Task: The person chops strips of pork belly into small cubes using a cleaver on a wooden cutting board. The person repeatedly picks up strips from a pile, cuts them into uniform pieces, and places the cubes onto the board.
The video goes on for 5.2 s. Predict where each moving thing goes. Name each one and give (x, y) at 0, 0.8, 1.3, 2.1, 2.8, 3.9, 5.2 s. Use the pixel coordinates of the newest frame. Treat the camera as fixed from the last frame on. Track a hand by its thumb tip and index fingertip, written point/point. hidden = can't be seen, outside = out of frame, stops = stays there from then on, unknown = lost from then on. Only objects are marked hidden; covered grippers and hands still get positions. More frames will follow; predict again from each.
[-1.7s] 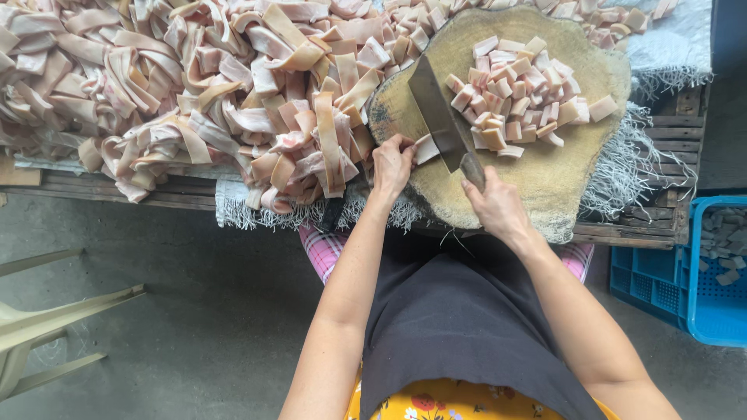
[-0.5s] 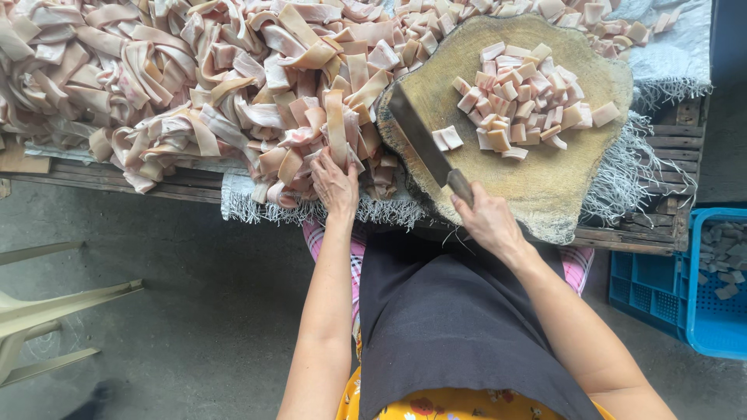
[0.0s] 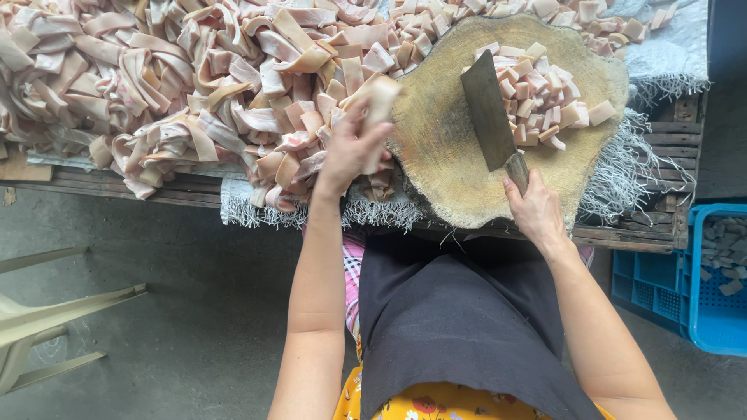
metal cleaver: (490, 117) (497, 113) (484, 95) (497, 69) (448, 78) (461, 100) (457, 80)
long pork belly strip: (379, 107) (443, 146) (410, 152) (414, 151) (418, 150) (424, 147) (435, 146)
left hand: (384, 131)/(371, 99) (420, 164)/(410, 157) (376, 164)/(375, 158) (386, 163)/(384, 156) (389, 162)/(388, 154) (410, 147)/(405, 144) (423, 141)/(422, 138)
right hand: (505, 180)/(523, 180) (508, 180)/(525, 185) (502, 171)/(516, 168) (490, 157)/(504, 154) (464, 168)/(481, 161) (482, 174)/(498, 168) (480, 172)/(495, 165)

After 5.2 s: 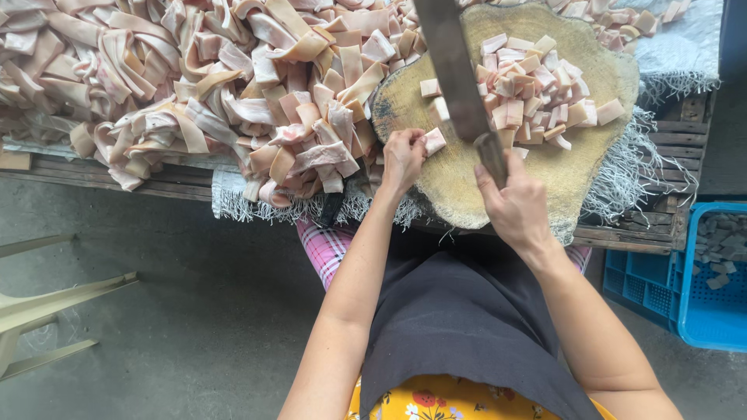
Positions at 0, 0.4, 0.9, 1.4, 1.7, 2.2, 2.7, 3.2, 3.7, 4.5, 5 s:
metal cleaver: (455, 76) (424, 119) (477, 82) (462, 113) (475, 113) (478, 109) (469, 84) (449, 105) (437, 110) (447, 76) (431, 117)
pale pork belly strip: (321, 156) (321, 156) (321, 156) (322, 155) (360, 134) (441, 139) (417, 141) (410, 146) (417, 142) stops
left hand: (420, 137)/(418, 133) (420, 140)/(417, 134) (404, 152)/(395, 125) (314, 162)/(308, 146) (358, 141)/(349, 125) (412, 153)/(398, 142) (392, 152)/(385, 145) (389, 154)/(385, 147) (398, 150)/(394, 144) (407, 146)/(404, 141) (410, 147)/(407, 141)
right hand: (478, 171)/(492, 164) (454, 186)/(472, 179) (483, 172)/(492, 174) (486, 176)/(502, 172) (494, 175)/(514, 166) (493, 175)/(509, 164) (484, 165)/(500, 158) (472, 168)/(486, 166) (458, 169)/(476, 165) (467, 161)/(480, 156) (456, 179)/(472, 176)

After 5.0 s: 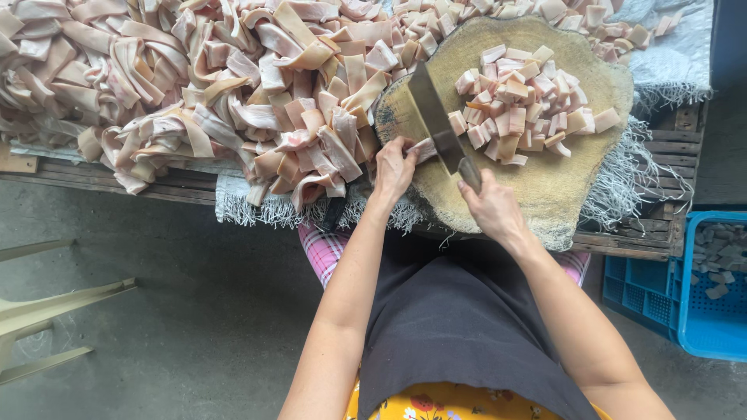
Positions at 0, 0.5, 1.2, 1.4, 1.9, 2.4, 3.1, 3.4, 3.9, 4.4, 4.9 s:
metal cleaver: (437, 120) (426, 124) (413, 135) (448, 124) (479, 115) (483, 117) (430, 108) (466, 83) (452, 112) (439, 119) (428, 112)
pink pork belly strip: (340, 153) (340, 153) (332, 144) (331, 142) (379, 120) (437, 141) (414, 145) (420, 148) (429, 151) stops
left hand: (414, 150)/(411, 144) (416, 144)/(413, 139) (350, 150)/(323, 146) (346, 146)/(323, 145) (377, 112)/(369, 103) (413, 146)/(403, 137) (398, 148)/(393, 141) (406, 148)/(403, 142) (416, 147)/(412, 144) (419, 146)/(415, 143) (408, 141)/(406, 132)
right hand: (461, 182)/(476, 180) (453, 182)/(473, 176) (444, 196)/(460, 193) (473, 186)/(488, 184) (492, 184)/(512, 182) (493, 184)/(509, 181) (458, 170)/(474, 159) (484, 169)/(500, 166) (474, 177)/(486, 173) (463, 187)/(479, 185) (454, 180)/(471, 174)

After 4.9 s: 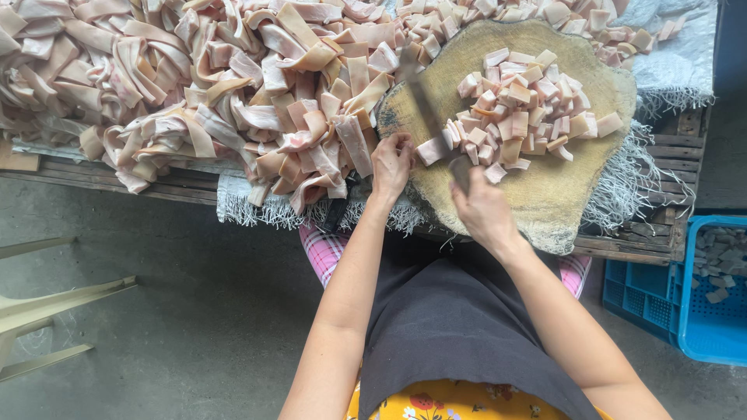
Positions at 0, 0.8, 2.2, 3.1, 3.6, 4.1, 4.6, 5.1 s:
metal cleaver: (428, 114) (417, 143) (436, 118) (487, 74) (447, 115) (426, 130) (607, 87) (644, 98)
pink pork belly strip: (355, 145) (352, 132) (422, 154) (426, 152) (430, 153) (433, 155) hidden hidden
heap of pork belly cubes: (521, 110) (521, 110) (521, 110) (521, 110) (521, 110) (521, 110) (521, 110) (563, 75)
left hand: (409, 143)/(406, 134) (362, 137)/(339, 130) (400, 156)/(393, 155) (413, 154)/(409, 151) (417, 155)/(413, 149) (415, 150)/(407, 140) (449, 156)/(439, 141) (557, 152)/(541, 93)
right hand: (454, 183)/(471, 177) (453, 203)/(471, 198) (457, 178)/(475, 176) (494, 161)/(507, 167) (469, 182)/(483, 179) (455, 194)/(473, 185) (576, 178)/(584, 186) (574, 167)/(584, 176)

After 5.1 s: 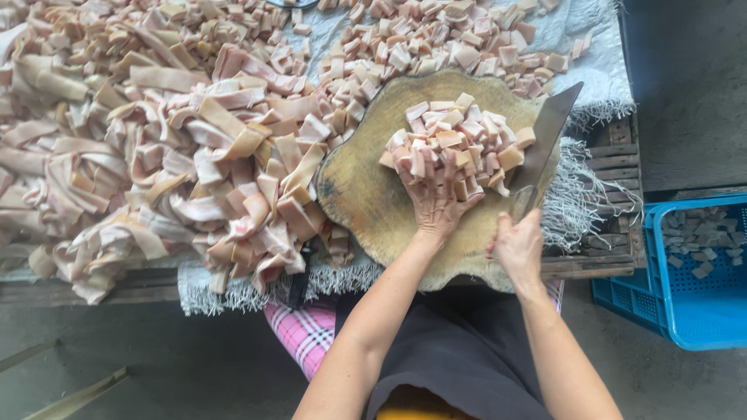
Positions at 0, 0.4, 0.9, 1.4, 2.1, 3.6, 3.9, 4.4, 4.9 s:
metal cleaver: (546, 140) (522, 54) (514, 28) (452, 111) (427, 172) (435, 194) (412, 190) (373, 191) (362, 201)
short pork belly strip: (296, 217) (296, 217) (296, 217) (296, 217) (296, 217) (367, 232) (373, 219) (375, 221) (380, 217)
heap of pork belly cubes: (458, 144) (459, 43) (442, 34) (442, 34) (442, 34) hidden hidden hidden hidden
left hand: (485, 197)/(451, 152) (488, 70)/(455, 26) (418, 144)/(462, 138) (357, 69)/(355, 50) (283, 223)/(264, 208) (356, 232)/(356, 231) (360, 226)/(352, 218) (359, 226)/(355, 224) (364, 223)/(360, 219)
right hand: (501, 212)/(514, 218) (488, 133)/(495, 131) (516, 123)/(533, 112) (475, 187)/(484, 170) (486, 232)/(489, 206) (459, 262)/(475, 250) (440, 259)/(453, 249) (410, 253)/(425, 244) (399, 259)/(414, 245)

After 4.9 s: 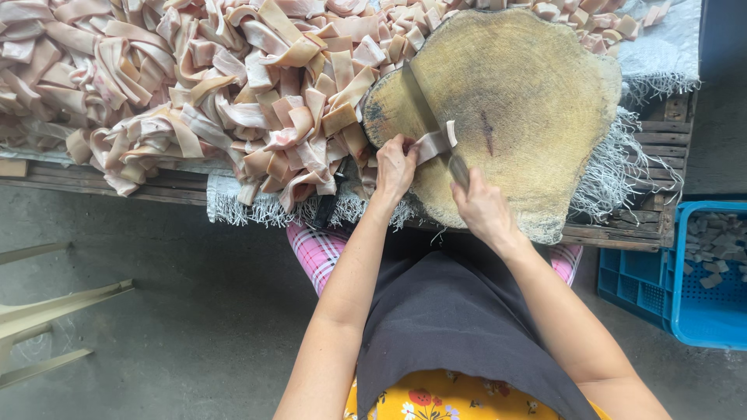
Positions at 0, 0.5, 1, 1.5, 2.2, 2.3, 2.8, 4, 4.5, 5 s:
metal cleaver: (426, 115) (457, 79) (456, 90) (448, 126) (491, 112) (487, 111) (442, 115) (422, 122) (415, 96) (443, 90)
narrow pork belly strip: hidden hidden hidden (306, 110) (422, 130) (423, 141) (420, 153) stops
left hand: (414, 148)/(411, 144) (403, 145)/(405, 140) (390, 155)/(387, 141) (333, 130)/(313, 108) (397, 127)/(397, 116) (398, 144)/(395, 135) (393, 156)/(387, 152) (401, 151)/(401, 144) (396, 148)/(394, 143) (352, 146)/(345, 131)
right hand: (454, 179)/(469, 170) (468, 178)/(481, 162) (469, 175)/(475, 174) (477, 191)/(493, 187) (499, 179)/(514, 184) (498, 178)/(512, 182) (467, 177)/(485, 174) (449, 184)/(466, 179) (440, 182)/(457, 175) (461, 179)/(471, 181)

